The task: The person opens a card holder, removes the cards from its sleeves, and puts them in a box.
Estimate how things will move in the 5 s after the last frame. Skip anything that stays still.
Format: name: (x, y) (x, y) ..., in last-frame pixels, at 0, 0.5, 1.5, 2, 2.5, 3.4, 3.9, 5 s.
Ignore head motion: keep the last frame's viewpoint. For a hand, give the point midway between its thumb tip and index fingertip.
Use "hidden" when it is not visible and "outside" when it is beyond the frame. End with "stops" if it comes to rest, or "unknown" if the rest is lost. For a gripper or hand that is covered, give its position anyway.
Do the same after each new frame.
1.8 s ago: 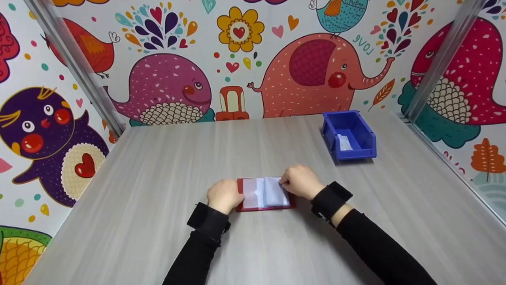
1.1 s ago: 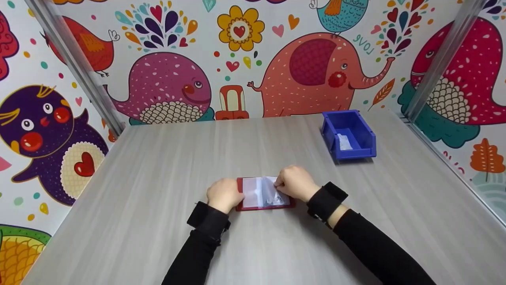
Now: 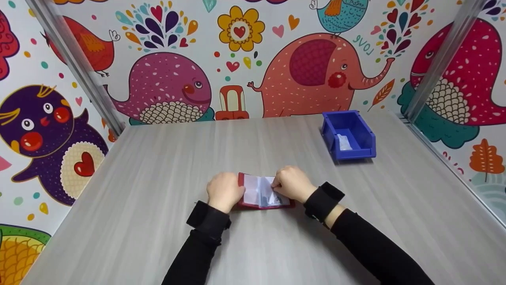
left hand: (238, 192) (248, 188) (267, 197) (264, 194) (263, 194) (258, 194) (249, 194) (241, 198)

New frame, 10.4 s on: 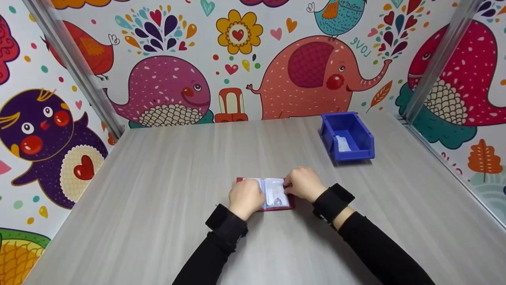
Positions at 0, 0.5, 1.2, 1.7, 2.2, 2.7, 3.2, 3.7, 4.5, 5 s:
white printed card: (275, 192) (275, 192) (275, 192) (275, 192) (275, 192) (275, 192) (271, 192) (265, 191) (258, 188) (257, 180)
left hand: (257, 199) (261, 203) (262, 204) (263, 204) (263, 204) (264, 203) (259, 204) (250, 201) (243, 196) (240, 191)

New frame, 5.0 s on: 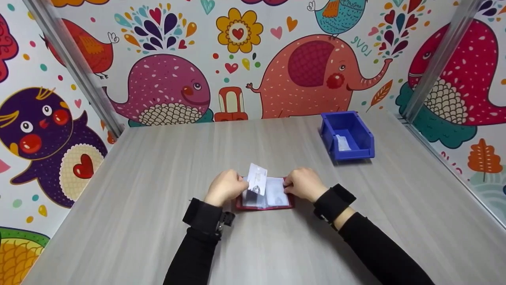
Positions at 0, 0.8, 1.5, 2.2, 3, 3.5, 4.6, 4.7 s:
white printed card: (257, 179) (270, 168) (272, 170) (274, 172) (277, 168) (301, 154) (336, 140) (338, 139)
left hand: (240, 190) (257, 184) (259, 188) (262, 191) (260, 186) (242, 188) (238, 194) (238, 194)
right hand: (284, 192) (281, 183) (281, 186) (285, 190) (289, 186) (311, 171) (348, 154) (350, 153)

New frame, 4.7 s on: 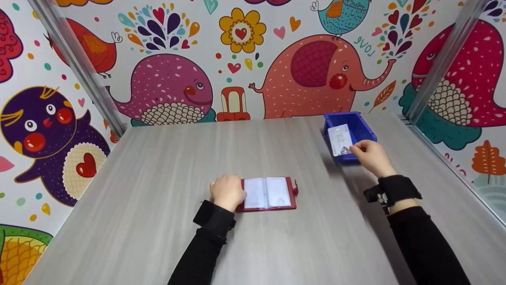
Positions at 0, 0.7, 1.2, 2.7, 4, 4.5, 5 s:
white printed card: (341, 140) (355, 133) (352, 135) hidden (348, 144) stops
right hand: (352, 153) (364, 147) (361, 148) (328, 150) (287, 181) (285, 186) (285, 189)

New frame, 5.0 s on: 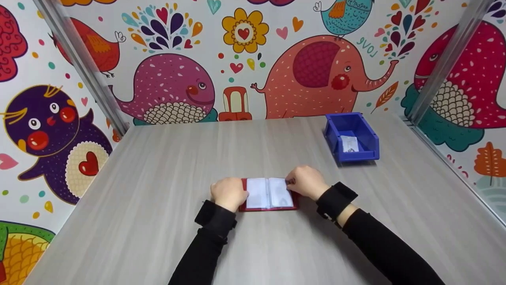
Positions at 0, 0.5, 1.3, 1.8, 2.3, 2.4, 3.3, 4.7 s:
left hand: (242, 195) (242, 195) (243, 195) (243, 196) (243, 196) (243, 196) (255, 193) (266, 201)
right hand: (287, 189) (287, 189) (284, 192) (280, 192) (275, 192) stops

